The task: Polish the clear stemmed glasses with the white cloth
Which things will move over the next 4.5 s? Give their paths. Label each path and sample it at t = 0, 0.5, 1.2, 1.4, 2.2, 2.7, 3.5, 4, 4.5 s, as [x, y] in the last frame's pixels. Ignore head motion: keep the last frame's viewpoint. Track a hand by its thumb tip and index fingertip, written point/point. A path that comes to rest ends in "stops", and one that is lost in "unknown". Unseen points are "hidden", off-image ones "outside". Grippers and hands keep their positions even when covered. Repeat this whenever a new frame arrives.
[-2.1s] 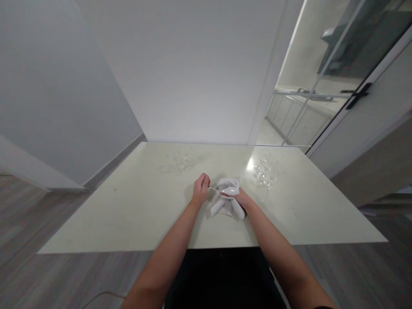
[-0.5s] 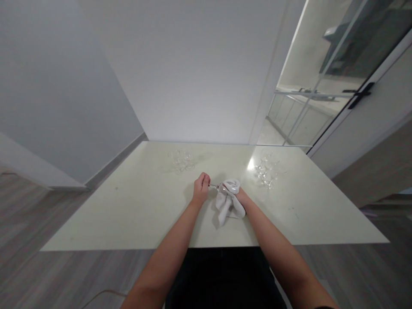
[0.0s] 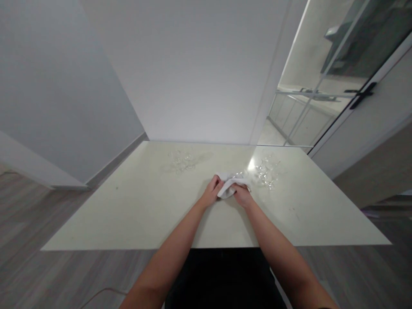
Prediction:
white cloth: [230, 185] [223, 199] [222, 196] [223, 196] [227, 180] [232, 183] [225, 201] [228, 198] [228, 199]
clear stemmed glass: [233, 179] [218, 182] [218, 181] [219, 180] [207, 173] [219, 179] [240, 165] [246, 166] [248, 171]
left hand: [222, 180]/[220, 185] [218, 183]/[220, 178] [218, 179]/[218, 174] [217, 179]/[218, 172] [202, 172]/[202, 165] [224, 186]/[215, 168] [249, 162]/[240, 153] [253, 165]/[243, 156] [249, 179]/[247, 173]
right hand: [231, 181]/[231, 178] [219, 194]/[218, 194] [220, 190]/[218, 188] [221, 189]/[219, 188] [238, 172]/[227, 175] [226, 180]/[224, 178] [220, 189]/[218, 190] [221, 193]/[218, 192] [221, 195]/[216, 193]

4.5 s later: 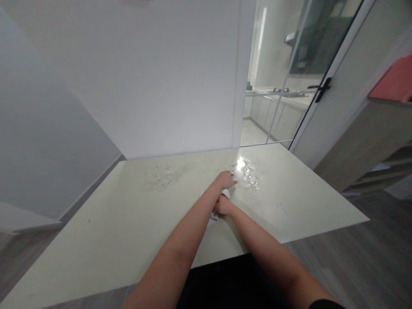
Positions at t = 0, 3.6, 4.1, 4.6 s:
white cloth: [218, 207] [222, 185] [216, 193] [216, 192]
left hand: [236, 182]/[233, 177] [217, 192]/[221, 188] [165, 178]/[146, 179] [162, 182]/[150, 181]
right hand: [209, 205]/[204, 203] [219, 187]/[215, 184] [226, 183]/[219, 185] [227, 182]/[221, 184]

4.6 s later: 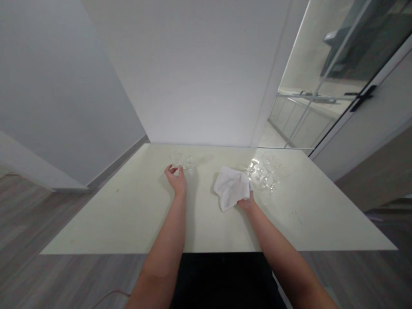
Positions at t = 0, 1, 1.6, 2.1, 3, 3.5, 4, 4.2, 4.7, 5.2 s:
white cloth: [231, 187] [232, 192] [232, 191] [230, 192] [233, 194] [238, 182] [236, 180] [230, 185] stops
clear stemmed glass: [176, 166] [224, 184] [224, 183] [223, 187] [226, 187] [228, 182] [229, 187] [226, 192] [225, 196] [221, 178]
left hand: [181, 168]/[171, 165] [224, 192]/[228, 180] [213, 175]/[215, 181] [212, 174]/[211, 184] [222, 185]/[219, 185] [221, 177]/[217, 183] [226, 181]/[224, 187] [224, 181]/[222, 179] [223, 180]/[224, 180] [225, 182]/[219, 174]
right hand: [243, 179]/[236, 180] [231, 186]/[232, 180] [230, 189]/[231, 184] [225, 196]/[226, 183] [233, 184]/[232, 182] [230, 188]/[233, 180] [230, 183]/[234, 175] [225, 188]/[229, 178] [228, 181]/[221, 184] [227, 184]/[222, 181]

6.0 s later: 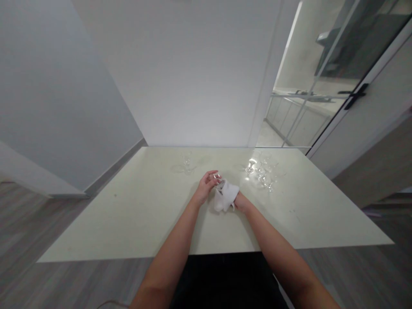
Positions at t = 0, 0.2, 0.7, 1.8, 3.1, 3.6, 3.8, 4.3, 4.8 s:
white cloth: [226, 196] [226, 194] [227, 194] [229, 192] hidden hidden [231, 189] [234, 189] [230, 194]
clear stemmed glass: [219, 181] [219, 180] [221, 182] [220, 176] [224, 190] [226, 188] [226, 187] [222, 186] [215, 175]
left hand: [218, 179]/[217, 173] [220, 181]/[218, 175] [221, 182]/[220, 175] [221, 183]/[219, 170] [229, 199]/[230, 183] [229, 194]/[227, 178] [229, 193]/[227, 178] [228, 191]/[223, 182] [218, 180]/[214, 175]

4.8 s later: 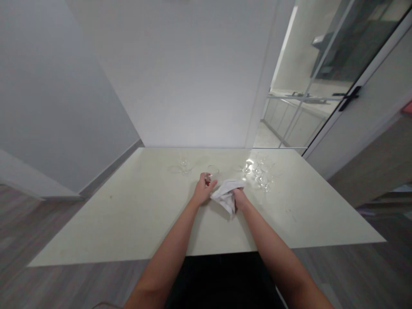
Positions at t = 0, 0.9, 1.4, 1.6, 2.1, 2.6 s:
white cloth: [227, 195] [220, 217] stops
clear stemmed glass: [212, 175] [223, 183] [239, 177] [244, 175] [247, 173] [247, 173]
left hand: [215, 180]/[211, 175] [224, 190]/[221, 188] [238, 196]/[240, 184] [242, 198]/[245, 186] [245, 197]/[248, 184] [246, 197]/[250, 184]
right hand: [227, 188]/[224, 186] [216, 207]/[214, 204] stops

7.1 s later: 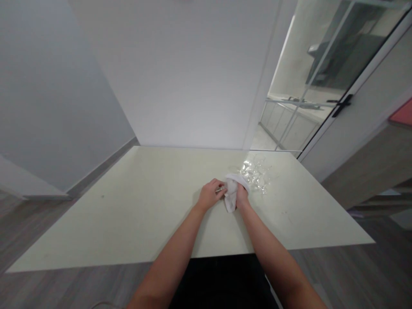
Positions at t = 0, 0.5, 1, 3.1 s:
white cloth: [234, 189] [228, 200] [228, 201] hidden
clear stemmed glass: [229, 188] [221, 190] [219, 193] [226, 183]
left hand: [226, 190]/[225, 187] [208, 177]/[210, 184] [205, 178]/[209, 186] [216, 178]/[215, 185]
right hand: [238, 181]/[235, 180] [222, 192]/[223, 192] [219, 199]/[219, 196] unknown

